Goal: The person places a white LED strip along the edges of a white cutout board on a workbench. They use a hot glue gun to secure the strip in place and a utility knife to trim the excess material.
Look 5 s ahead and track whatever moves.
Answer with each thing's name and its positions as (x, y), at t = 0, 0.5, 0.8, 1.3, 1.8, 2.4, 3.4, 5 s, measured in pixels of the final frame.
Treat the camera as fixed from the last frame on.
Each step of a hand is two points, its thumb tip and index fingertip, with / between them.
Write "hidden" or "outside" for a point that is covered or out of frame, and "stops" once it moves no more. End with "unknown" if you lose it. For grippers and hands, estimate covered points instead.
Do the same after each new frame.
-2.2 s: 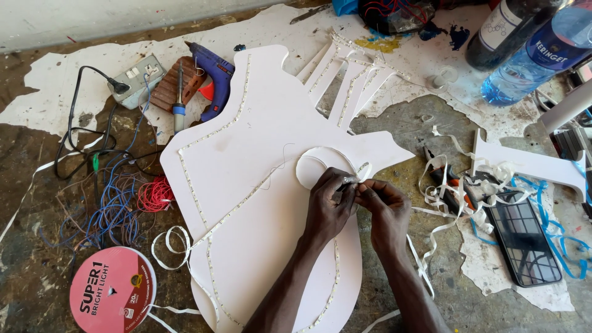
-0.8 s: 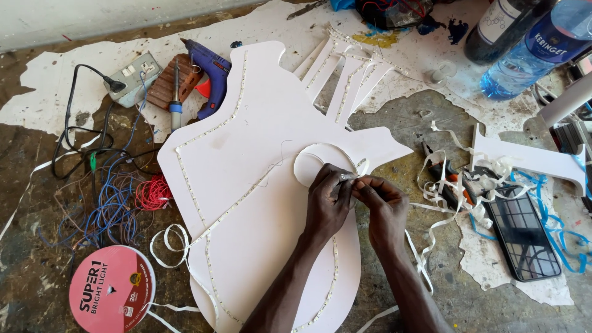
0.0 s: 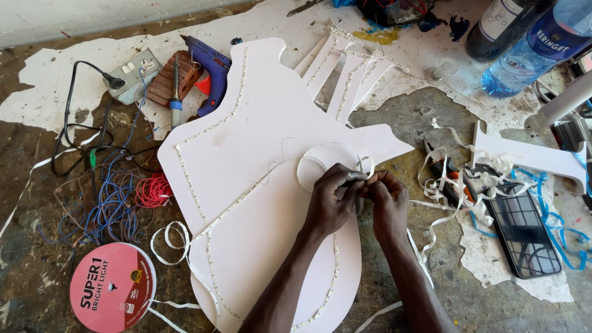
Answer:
left hand: (360, 180)/(366, 179) (356, 177)/(361, 176) (361, 182)/(370, 183) (355, 176)/(361, 173) (362, 180)/(369, 179) (358, 177)/(362, 169) (354, 176)/(361, 172) (351, 159)/(349, 155)
right hand: (369, 181)/(365, 184) (364, 178)/(361, 180) (368, 179)/(364, 183) (363, 177)/(359, 179) (369, 180)/(365, 182) (366, 175)/(366, 173) (364, 176)/(354, 179) (352, 213)/(350, 215)

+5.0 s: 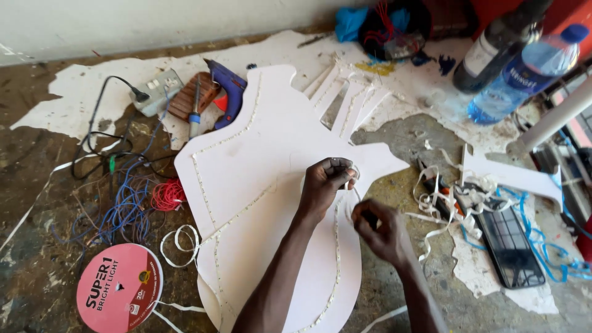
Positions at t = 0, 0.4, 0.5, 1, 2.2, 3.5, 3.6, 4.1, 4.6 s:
white LED strip: (350, 181) (333, 172) (315, 202) (313, 214) (360, 148) (380, 183) (380, 183) (383, 168) (375, 153)
left hand: (353, 172)/(351, 169) (347, 140)/(347, 144) (337, 131)/(334, 134) (334, 178)/(341, 163) (362, 133)/(360, 121) (348, 189)/(362, 178) (356, 183)/(362, 176) (392, 147)/(389, 147) (381, 140)/(376, 130)
right hand: (354, 219)/(352, 223) outside (327, 297)/(325, 307) (361, 176)/(369, 160) (375, 157)/(380, 160) (378, 159)/(382, 157) (378, 158)/(384, 154) (386, 154)/(399, 146) (382, 156)/(393, 144)

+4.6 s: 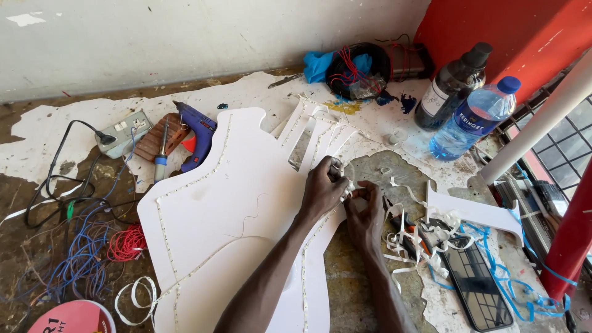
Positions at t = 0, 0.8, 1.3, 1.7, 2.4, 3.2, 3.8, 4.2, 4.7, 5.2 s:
white LED strip: (340, 192) (326, 187) (329, 189) (337, 189) (341, 192) (347, 196) (327, 184) (309, 173) (303, 175) (326, 186)
left hand: (346, 179)/(341, 169) (327, 183)/(329, 180) (333, 199)/(334, 178) (335, 209)/(338, 177) (336, 206)/(341, 186) (345, 201)/(347, 179) (324, 171)/(322, 165) (297, 165)/(295, 162) (292, 172)/(290, 162) (331, 188)/(330, 185)
right hand: (347, 196)/(357, 183) (377, 200)/(373, 182) (350, 198)/(351, 181) (349, 198)/(354, 181) (351, 198)/(354, 189) (352, 203)/(362, 190) (352, 205)/(352, 195) (351, 204)/(355, 199) (355, 211)/(350, 202) (355, 210)/(352, 192)

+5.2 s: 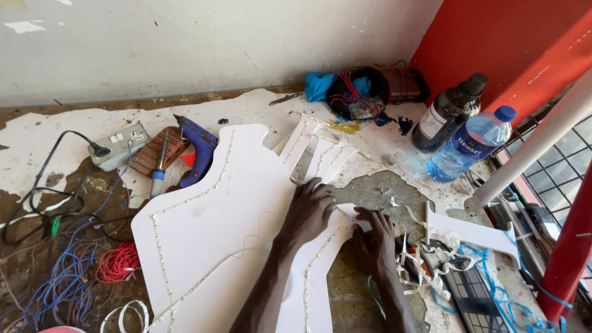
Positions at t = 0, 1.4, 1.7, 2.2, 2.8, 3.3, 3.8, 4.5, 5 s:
white LED strip: (328, 204) (326, 211) (325, 212) (324, 215) (324, 216) (318, 216) (299, 222) (253, 210) (269, 218)
left hand: (335, 207)/(333, 203) (333, 209)/(325, 218) (331, 209)/(324, 218) (332, 214)/(322, 220) (331, 214)/(324, 221) (324, 218)/(314, 222) (296, 222)/(294, 224) (120, 181)/(121, 176) (316, 225)/(311, 217)
right hand: (358, 229)/(354, 211) (356, 221)/(345, 216) (356, 222)/(344, 217) (356, 223)/(343, 220) (356, 224)/(344, 220) (356, 229)/(338, 221) (354, 231)/(332, 221) (351, 229)/(329, 223) (352, 228)/(338, 215)

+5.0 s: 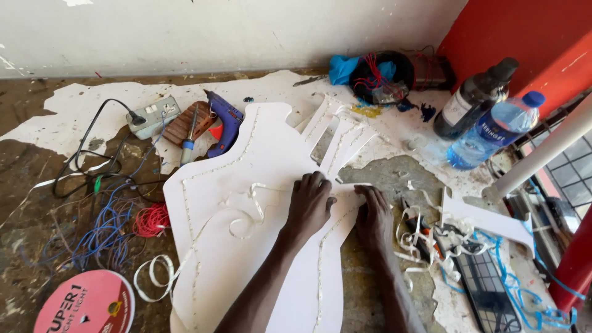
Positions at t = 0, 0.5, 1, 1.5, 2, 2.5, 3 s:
white LED strip: (289, 191) (327, 191) (324, 192) (322, 195) (319, 199) (313, 194) (311, 182)
left hand: (333, 201)/(328, 193) (341, 195)/(338, 196) (339, 196)/(340, 192) (336, 200)/(339, 189) (324, 203)/(321, 204) (320, 194)/(313, 195) (322, 190)/(311, 184)
right hand: (367, 205)/(354, 192) (360, 207)/(351, 199) (362, 209)/(351, 197) (361, 208)/(350, 199) (360, 210)/(348, 203) (359, 219)/(344, 202) (360, 222)/(340, 198)

